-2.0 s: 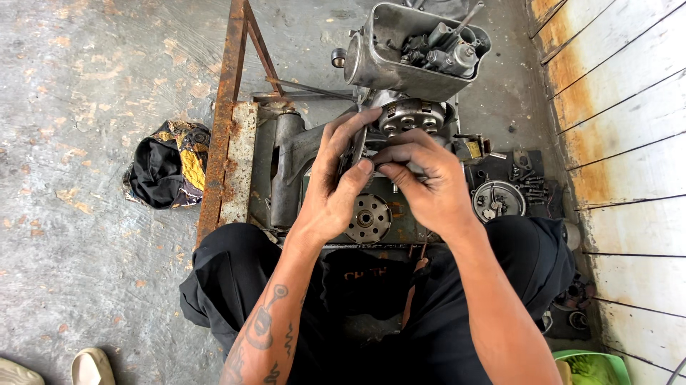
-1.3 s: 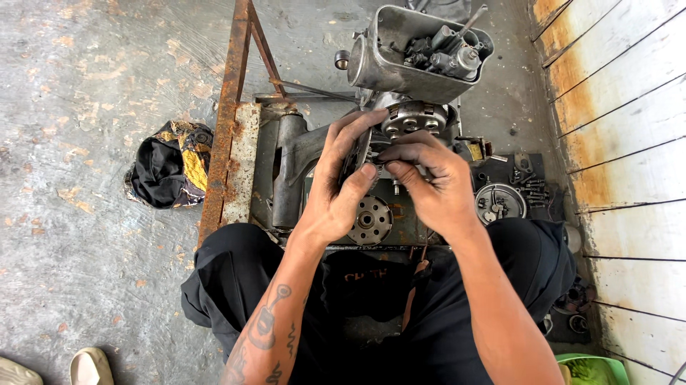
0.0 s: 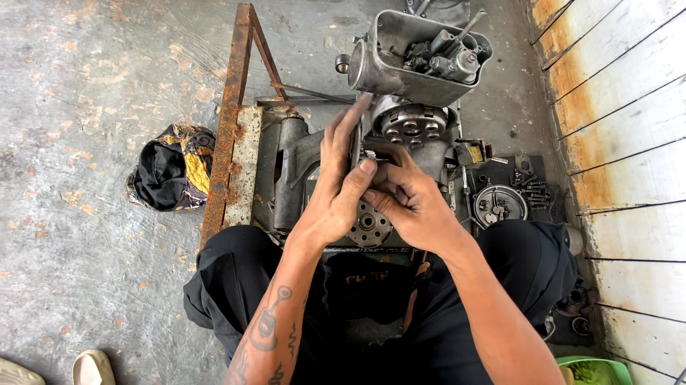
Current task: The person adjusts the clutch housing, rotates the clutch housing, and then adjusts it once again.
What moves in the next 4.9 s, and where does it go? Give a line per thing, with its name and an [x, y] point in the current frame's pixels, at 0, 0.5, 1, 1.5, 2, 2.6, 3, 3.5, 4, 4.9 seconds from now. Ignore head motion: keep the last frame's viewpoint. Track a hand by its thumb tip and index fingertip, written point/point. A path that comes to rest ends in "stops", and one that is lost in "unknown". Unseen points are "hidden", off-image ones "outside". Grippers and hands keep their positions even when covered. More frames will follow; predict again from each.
left hand: [374, 160]/[370, 99] [347, 146]/[352, 97] [363, 159]/[370, 106] [365, 159]/[372, 109] [364, 160]/[370, 108] [366, 162]/[374, 112] [367, 165]/[376, 111] [370, 168]/[378, 113] [366, 167]/[376, 114] [369, 174]/[381, 118]
right hand: [365, 192]/[362, 193] [370, 189]/[359, 191] [384, 166]/[378, 160] [384, 167]/[377, 165] [397, 159]/[391, 154] [382, 167]/[379, 164] [399, 157]/[391, 155] [389, 164]/[382, 162] stops

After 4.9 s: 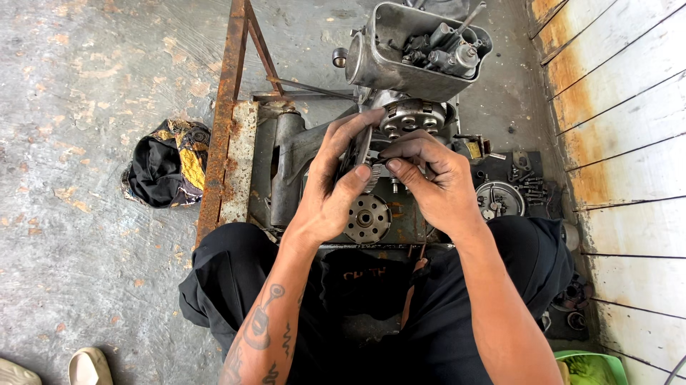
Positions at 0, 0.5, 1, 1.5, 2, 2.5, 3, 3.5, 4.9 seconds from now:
metal clutch housing with gear: [360, 157] [351, 155] [359, 149] [347, 148] [355, 156] stops
left hand: [368, 170]/[380, 114] [353, 162]/[362, 104] [356, 154]/[355, 90] [337, 142]/[345, 91] [365, 159]/[370, 102] [367, 160]/[371, 105] [369, 162]/[376, 106] [374, 167]/[379, 113] [368, 171]/[381, 113]
right hand: [389, 160]/[384, 157] [400, 155]/[392, 151] [370, 186]/[363, 179] [365, 193]/[354, 191] [389, 162]/[386, 155] [389, 162]/[381, 159] [403, 151]/[400, 149] [387, 162]/[383, 159] [390, 160]/[386, 158]

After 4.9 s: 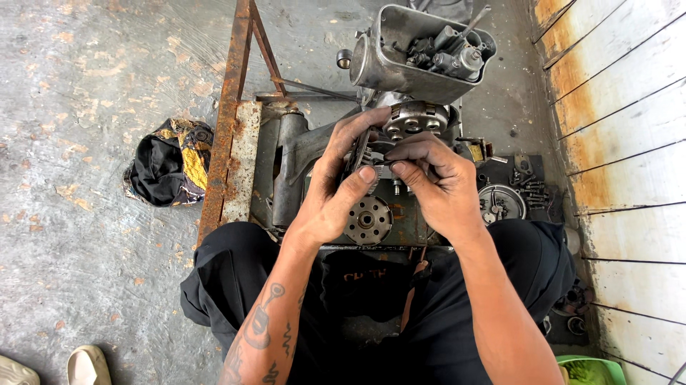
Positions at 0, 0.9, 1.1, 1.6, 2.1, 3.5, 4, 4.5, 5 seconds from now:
metal clutch housing with gear: [360, 157] [355, 154] [356, 158] [343, 157] [352, 154] [356, 156] stops
left hand: [372, 170]/[385, 113] [361, 152]/[352, 91] [335, 138]/[348, 82] [328, 134]/[343, 92] [361, 152]/[370, 107] [363, 155]/[376, 110] stops
right hand: [393, 160]/[390, 158] [370, 191]/[363, 187] [369, 188]/[364, 182] [357, 193]/[352, 192] [381, 166]/[380, 160] stops

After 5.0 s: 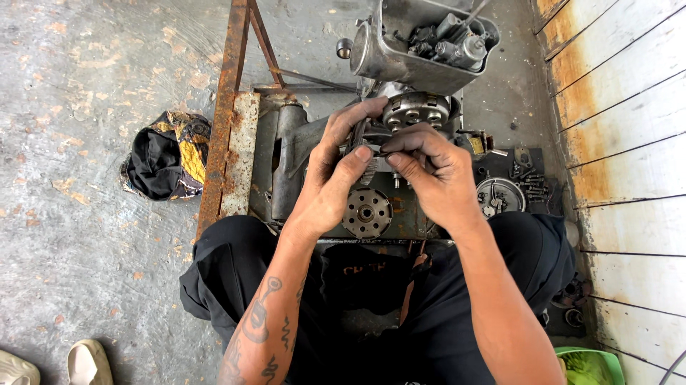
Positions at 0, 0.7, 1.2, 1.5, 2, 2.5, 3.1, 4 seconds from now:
metal clutch housing with gear: [359, 150] [361, 151] [354, 145] [355, 147] [359, 142] [346, 144] [363, 148] [362, 147]
left hand: [367, 150]/[382, 103] [367, 152]/[385, 103] [362, 148]/[375, 98] [355, 137]/[363, 89] [353, 133]/[342, 80] [344, 136]/[344, 83] [370, 152]/[375, 94] [367, 147]/[374, 95]
right hand: [387, 155]/[384, 151] [388, 151]/[385, 148] [401, 155]/[398, 151] [368, 190]/[364, 184] [357, 189]/[356, 180] [359, 185]/[354, 187] [387, 152]/[385, 146] [386, 153]/[381, 148]

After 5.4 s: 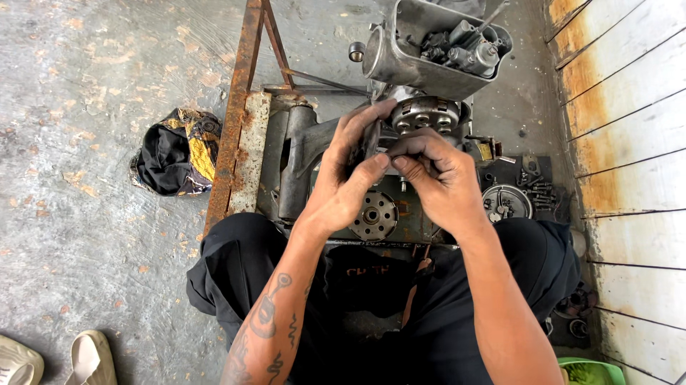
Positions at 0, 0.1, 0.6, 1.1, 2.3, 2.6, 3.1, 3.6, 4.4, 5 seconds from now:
left hand: [386, 158]/[391, 106] [382, 156]/[388, 101] [369, 143]/[364, 80] [358, 134]/[360, 85] [391, 160]/[394, 105] [387, 158]/[395, 101] [391, 164]/[397, 108] [385, 163]/[393, 105] [394, 163]/[398, 110] [354, 148]/[369, 84]
right hand: [395, 159]/[394, 156] [407, 155]/[403, 153] [376, 186]/[369, 182] [372, 185]/[367, 184] [398, 165]/[395, 161] [403, 158]/[400, 155] [399, 164]/[395, 160] [407, 156]/[403, 152] [420, 152]/[415, 147] [374, 194]/[371, 185]

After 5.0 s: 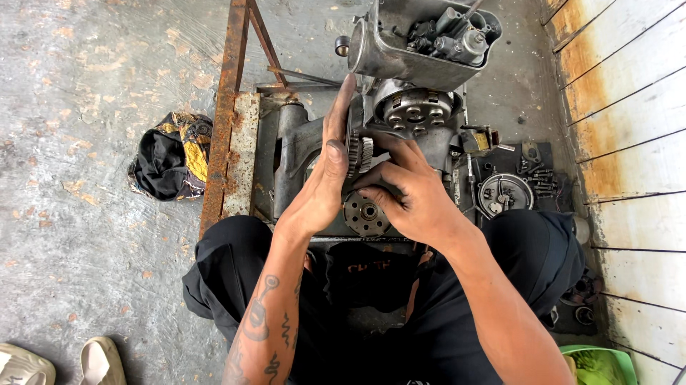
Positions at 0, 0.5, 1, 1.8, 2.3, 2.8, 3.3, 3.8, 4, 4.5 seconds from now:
left hand: [333, 146]/[349, 78] [357, 145]/[364, 91] [364, 148]/[373, 97] [362, 151]/[374, 97] [363, 153]/[377, 100] [366, 161]/[382, 103] [366, 162]/[382, 103] [352, 150]/[367, 91] [356, 151]/[362, 90] [332, 133]/[346, 72]
right hand: [362, 190]/[360, 181] [387, 159]/[380, 157] [387, 156]/[381, 153] [400, 150]/[398, 148] [389, 155]/[382, 152] [398, 149]/[395, 148] [389, 155]/[386, 151] [406, 146]/[399, 146] [372, 188]/[366, 189] [360, 185]/[355, 180]

